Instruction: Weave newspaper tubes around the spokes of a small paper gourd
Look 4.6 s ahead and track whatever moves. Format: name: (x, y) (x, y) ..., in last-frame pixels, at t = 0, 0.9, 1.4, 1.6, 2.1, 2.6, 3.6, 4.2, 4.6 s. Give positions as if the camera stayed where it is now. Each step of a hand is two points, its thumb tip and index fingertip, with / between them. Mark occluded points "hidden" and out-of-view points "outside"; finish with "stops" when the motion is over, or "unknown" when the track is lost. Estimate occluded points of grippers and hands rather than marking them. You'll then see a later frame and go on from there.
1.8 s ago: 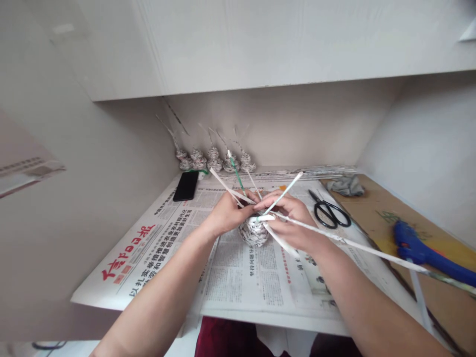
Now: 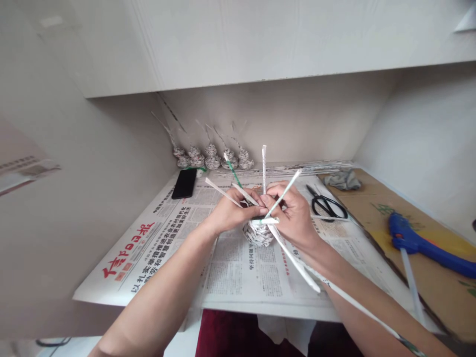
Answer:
left hand: (269, 212)/(263, 209) (267, 205)/(263, 205) (260, 198)/(254, 197) (260, 198)/(254, 197) (260, 199)/(254, 197) (258, 199)/(255, 198) (260, 201)/(254, 202) (259, 201)/(255, 202) (255, 202)/(254, 202)
right hand: (266, 198)/(266, 202) (263, 201)/(262, 198) (262, 204)/(260, 198) (260, 206)/(259, 201) (260, 209)/(258, 200) (260, 208)/(258, 202) (260, 209)/(256, 205) stops

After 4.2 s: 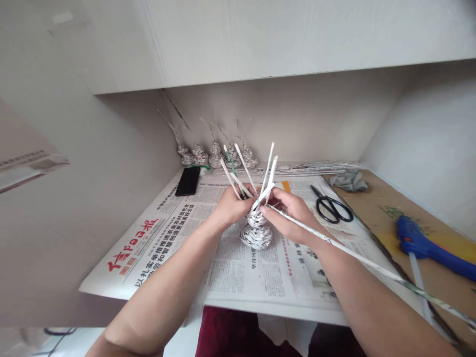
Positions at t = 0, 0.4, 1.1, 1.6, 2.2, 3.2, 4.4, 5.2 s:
woven newspaper gourd with spokes: (256, 229) (256, 229) (256, 230) (256, 229) (256, 229) (255, 230) (257, 224) (257, 218)
left hand: (263, 200)/(258, 201) (259, 201)/(258, 201) (261, 200)/(259, 201) (262, 201)/(259, 202) (264, 201)/(260, 202) (263, 201)/(261, 202) (257, 197)/(256, 199) (256, 193)/(255, 194)
right hand: (263, 208)/(259, 204) (263, 209)/(260, 205) (264, 209)/(262, 206) (264, 209)/(261, 205) (265, 209)/(262, 206) (265, 209)/(261, 206) (263, 202)/(265, 198) (270, 200)/(269, 200)

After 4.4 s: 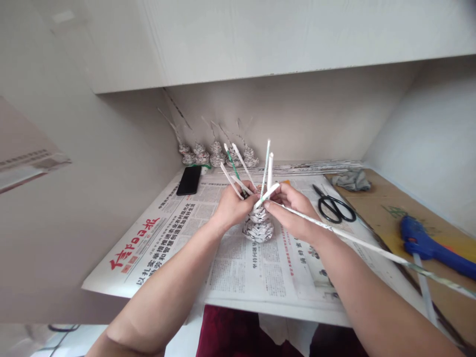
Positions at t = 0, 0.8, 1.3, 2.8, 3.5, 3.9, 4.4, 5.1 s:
left hand: (259, 196)/(258, 198) (258, 192)/(257, 193) (255, 190)/(253, 191) (256, 191)/(259, 190) (264, 195)/(266, 195) (265, 197)/(266, 198) (266, 198)/(271, 201) (261, 195)/(260, 194)
right hand: (264, 201)/(266, 197) (271, 199)/(270, 200) (267, 191)/(264, 196) (271, 187)/(271, 205) (269, 192)/(275, 194) (270, 195)/(275, 195) (272, 190)/(278, 192) (265, 199)/(264, 189)

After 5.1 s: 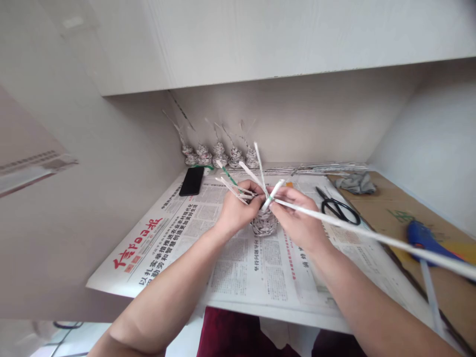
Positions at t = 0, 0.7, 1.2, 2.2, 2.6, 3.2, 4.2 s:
left hand: (263, 197)/(262, 196) (266, 218)/(267, 209) (268, 202)/(265, 197) (265, 202)/(265, 199) (263, 200)/(264, 198) (268, 198)/(262, 199) (267, 201)/(263, 201)
right hand: (268, 202)/(267, 192) (278, 196)/(274, 190) (276, 195)/(273, 192) (274, 203)/(273, 205) (277, 202)/(272, 203) (271, 197)/(269, 201) (274, 195)/(279, 200)

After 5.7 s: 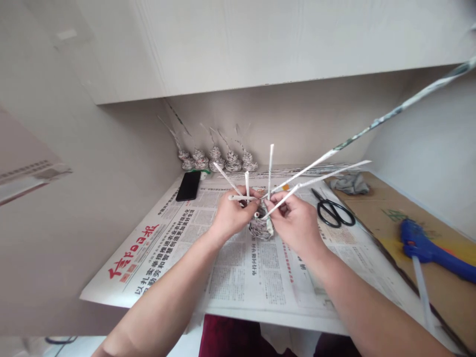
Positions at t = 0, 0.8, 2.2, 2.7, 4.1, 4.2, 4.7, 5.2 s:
left hand: (258, 202)/(259, 199) (261, 202)/(259, 200) (259, 203)/(260, 195) (256, 197)/(257, 197) (261, 192)/(254, 199) (261, 194)/(260, 195) (261, 202)/(255, 196) (264, 202)/(260, 201)

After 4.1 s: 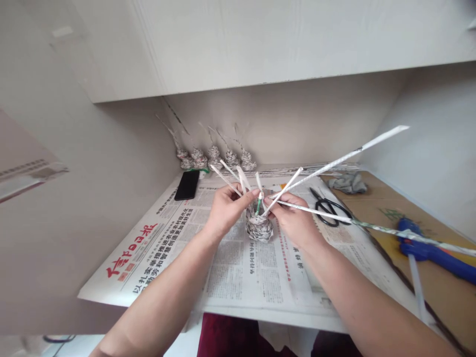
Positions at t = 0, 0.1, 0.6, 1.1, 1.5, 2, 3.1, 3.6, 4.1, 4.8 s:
left hand: (259, 192)/(253, 198) (258, 193)/(259, 195) (259, 202)/(254, 196) (262, 201)/(258, 201) (261, 203)/(258, 200) (261, 203)/(258, 199) (260, 207)/(259, 203) (262, 203)/(257, 200) (262, 204)/(257, 202) (266, 204)/(262, 202)
right hand: (263, 197)/(267, 204) (264, 196)/(267, 203) (264, 199)/(264, 200) (264, 199)/(267, 201) (264, 199)/(265, 198) (265, 199)/(266, 199) (265, 200)/(268, 196) (266, 194)/(267, 202) (267, 206)/(265, 203) (269, 195)/(274, 198)

